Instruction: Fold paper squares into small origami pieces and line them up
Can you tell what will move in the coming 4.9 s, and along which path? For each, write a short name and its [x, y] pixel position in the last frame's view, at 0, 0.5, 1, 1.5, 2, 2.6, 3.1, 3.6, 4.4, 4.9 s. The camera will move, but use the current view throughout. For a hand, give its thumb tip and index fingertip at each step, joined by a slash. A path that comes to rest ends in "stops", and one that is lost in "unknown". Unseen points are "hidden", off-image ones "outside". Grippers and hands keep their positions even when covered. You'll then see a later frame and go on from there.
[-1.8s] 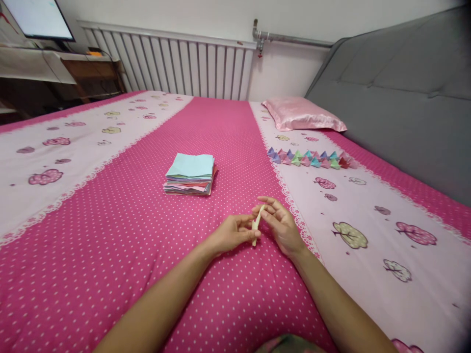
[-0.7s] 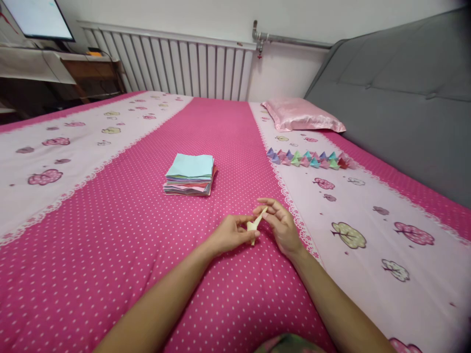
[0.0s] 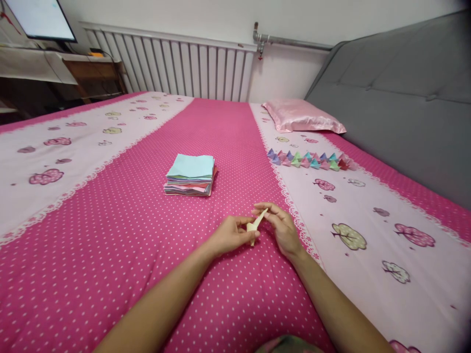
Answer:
pale yellow origami paper: [255, 226] [256, 224] [255, 221] [256, 218] [258, 217] [251, 212] [252, 212] [253, 213] [254, 217] [258, 218]
left hand: [264, 234]/[264, 230] [263, 235]/[264, 226] [259, 231]/[260, 223] [258, 230]/[257, 208] [265, 237]/[260, 214] [253, 218]/[256, 222] [257, 221]/[257, 223] [254, 220]/[251, 213] [251, 218]/[247, 221] [248, 220]/[251, 226]
right hand: [264, 212]/[257, 206] [265, 212]/[257, 205] [263, 216]/[260, 201] [259, 221]/[260, 198] [260, 214]/[261, 199] [262, 210]/[257, 204] [263, 210]/[258, 211] [264, 209]/[265, 199] [267, 210]/[263, 206] [255, 218]/[255, 208]

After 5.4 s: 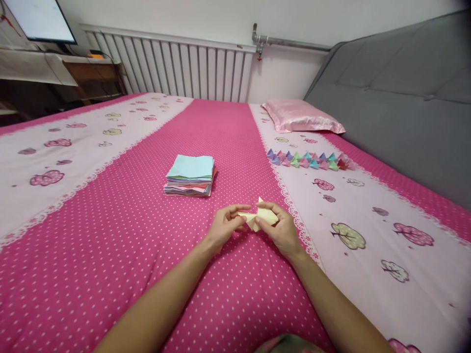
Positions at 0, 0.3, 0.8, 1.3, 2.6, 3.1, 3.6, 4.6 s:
left hand: [251, 217]/[252, 211] [254, 219]/[258, 221] [254, 220]/[256, 224] [254, 223]/[255, 226] [247, 224]/[251, 224] [248, 228]/[249, 228] [246, 227]/[254, 226] [252, 219]/[249, 220]

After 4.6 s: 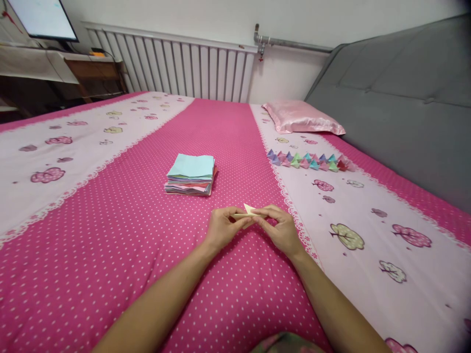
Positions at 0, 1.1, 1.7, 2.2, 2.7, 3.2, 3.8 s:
pale yellow origami paper: [249, 213] [252, 216] [254, 217] [260, 212] [258, 216] stops
left hand: [252, 219]/[249, 219] [251, 217]/[250, 217] [253, 218]/[252, 218] [255, 220]/[260, 215] [260, 225]/[262, 210] [261, 228]/[265, 218] [260, 227]/[259, 209]
right hand: [256, 218]/[252, 210] [258, 217]/[257, 218] [256, 218]/[254, 218] [263, 212]/[261, 207] [261, 214]/[258, 204] [263, 212]/[255, 202] [256, 221]/[255, 202]

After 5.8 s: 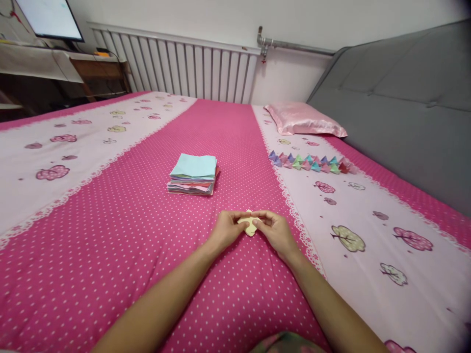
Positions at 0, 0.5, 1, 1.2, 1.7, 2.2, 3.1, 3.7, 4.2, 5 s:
left hand: [252, 223]/[254, 216] [246, 226]/[246, 218] [244, 229]/[240, 230] [241, 229]/[240, 235] [241, 228]/[245, 227] [243, 223]/[246, 216] [240, 224]/[241, 227] [234, 227]/[235, 228] [236, 224]/[234, 227] [236, 223]/[235, 225]
right hand: [253, 220]/[251, 214] [254, 225]/[249, 216] [254, 228]/[252, 229] [258, 229]/[253, 229] [257, 228]/[250, 223] [254, 224]/[248, 223] [247, 223]/[243, 219] [246, 220]/[252, 229] [244, 219]/[251, 227] [252, 222]/[253, 219]

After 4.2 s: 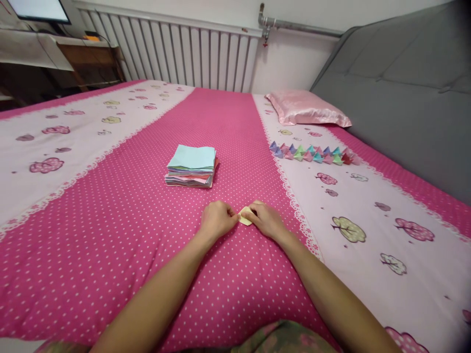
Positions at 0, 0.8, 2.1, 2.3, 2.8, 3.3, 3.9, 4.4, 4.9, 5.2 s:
pale yellow origami paper: [246, 216] [246, 217] [247, 217] [246, 216] [246, 215] [249, 207] [252, 215] [252, 208] [251, 212] [250, 215]
left hand: [235, 216]/[233, 219] [235, 215]/[234, 217] [236, 219]/[244, 213] [234, 220]/[244, 214] [233, 221]/[248, 214] [251, 212]/[250, 216] [250, 215]/[256, 211] [254, 213]/[252, 203] [251, 212]/[251, 213] [251, 213]/[251, 214]
right hand: [243, 211]/[250, 219] [252, 214]/[252, 211] [256, 215]/[247, 212] [259, 216]/[247, 211] [255, 214]/[246, 210] [256, 207]/[250, 205] [261, 210]/[256, 210] [253, 213]/[259, 202] [255, 212]/[253, 211] [255, 213]/[252, 214]

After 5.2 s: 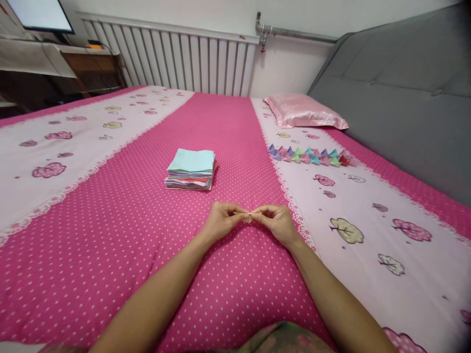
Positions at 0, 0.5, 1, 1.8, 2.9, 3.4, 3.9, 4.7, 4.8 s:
left hand: [250, 215]/[250, 216] [251, 212]/[252, 211] [249, 210]/[249, 213] [256, 220]/[251, 213] [251, 214]/[250, 200] [249, 214]/[247, 198] [249, 211]/[249, 213] [253, 218]/[246, 222] [254, 218]/[246, 223]
right hand: [253, 215]/[250, 217] [255, 213]/[254, 215] [257, 211]/[256, 210] [255, 214]/[254, 202] [253, 214]/[246, 209] [249, 215]/[248, 207] [245, 216]/[249, 208] [242, 226]/[248, 228] [242, 227]/[248, 228]

